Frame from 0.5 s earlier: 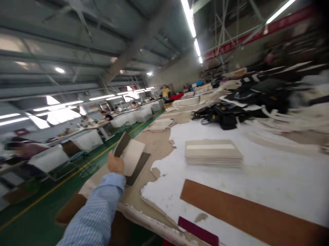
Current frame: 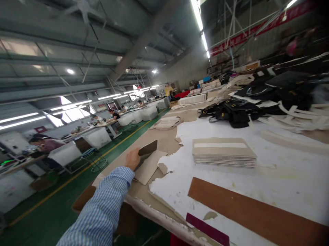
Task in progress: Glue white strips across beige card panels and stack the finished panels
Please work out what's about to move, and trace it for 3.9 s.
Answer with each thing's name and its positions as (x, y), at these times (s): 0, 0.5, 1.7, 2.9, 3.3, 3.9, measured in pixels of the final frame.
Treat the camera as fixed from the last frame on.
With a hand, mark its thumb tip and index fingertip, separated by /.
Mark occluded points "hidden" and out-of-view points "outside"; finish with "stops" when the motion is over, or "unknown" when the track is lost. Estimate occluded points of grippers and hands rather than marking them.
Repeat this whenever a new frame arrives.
beige card panel with dark back: (147, 150) (158, 136) (299, 243) hidden hidden hidden
left hand: (142, 151)/(139, 149) (155, 149)/(157, 143) outside unknown

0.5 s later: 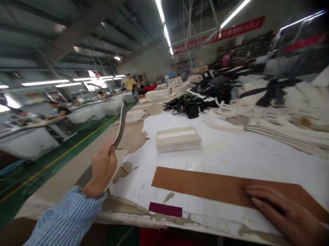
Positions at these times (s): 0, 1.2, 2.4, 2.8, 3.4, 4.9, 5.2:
beige card panel with dark back: (118, 133) (223, 197) hidden hidden hidden (219, 195) (218, 196)
glue bottle with green nozzle: hidden outside outside outside outside (311, 213) (328, 219)
left hand: (115, 149)/(118, 141) (201, 216)/(215, 204) unknown
right hand: (258, 206)/(251, 199) (269, 196)/(262, 198) outside outside outside (295, 213)/(294, 205) (307, 217)/(307, 209)

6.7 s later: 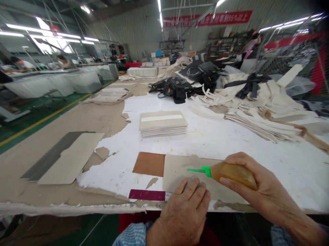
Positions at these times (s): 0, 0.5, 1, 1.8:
beige card panel with dark back: (200, 179) (199, 178) (198, 177) (190, 174)
glue bottle with green nozzle: (232, 175) (213, 174) (207, 170) (270, 163)
left hand: (212, 216)/(211, 193) (211, 215)/(210, 191) (211, 215)/(209, 192) (204, 206)/(204, 190)
right hand: (221, 177)/(224, 167) (205, 177)/(207, 168) (200, 173)/(200, 167) (282, 157)/(265, 155)

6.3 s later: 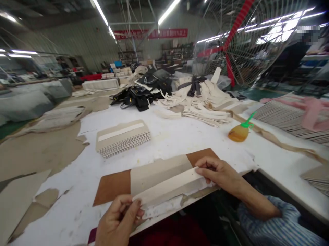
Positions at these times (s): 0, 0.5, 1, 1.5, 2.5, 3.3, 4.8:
white strip: (167, 187) (162, 178) (161, 178) (161, 178) (165, 180) (165, 180) (163, 178)
left hand: (139, 194)/(135, 203) (136, 185)/(134, 189) (137, 185)/(134, 189) (137, 186)/(134, 189) (135, 189)/(137, 193) (136, 188)/(138, 192) (148, 200)/(148, 187)
right hand: (195, 170)/(196, 171) (188, 167)/(189, 168) (188, 169)/(189, 168) (189, 169)/(191, 171) (190, 171)/(195, 173) (190, 171)/(194, 175) (201, 179)/(186, 173)

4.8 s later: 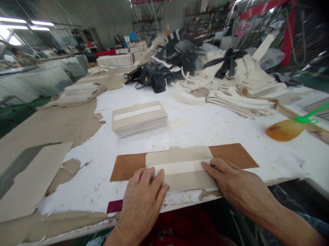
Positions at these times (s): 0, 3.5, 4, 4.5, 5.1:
beige card panel with dark back: (181, 169) (136, 114) stops
beige card panel: (32, 180) (182, 170) hidden hidden (181, 168)
glue bottle with green nozzle: (285, 130) (285, 130) (289, 138) (296, 154) (265, 171)
white strip: (180, 167) (135, 113) stops
left hand: (162, 184)/(163, 172) (175, 192)/(182, 181) unknown
right hand: (223, 174)/(204, 165) (297, 132)/(311, 129) unknown

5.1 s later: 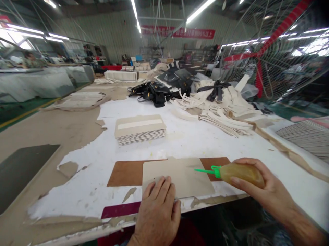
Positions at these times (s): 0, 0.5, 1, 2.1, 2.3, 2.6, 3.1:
glue bottle with green nozzle: (241, 175) (240, 177) (238, 175) (235, 173) (234, 170) (209, 168) (190, 167)
left hand: (175, 199)/(176, 187) (177, 199)/(176, 186) (177, 199)/(176, 186) (177, 199)/(176, 186) (178, 200)/(175, 186) (182, 202)/(176, 188) (183, 204)/(176, 186)
right hand: (229, 176)/(236, 165) (228, 176)/(232, 168) (226, 176)/(229, 170) (221, 174)/(225, 168) (224, 169)/(228, 162) (200, 170)/(205, 160) (181, 169)/(186, 163)

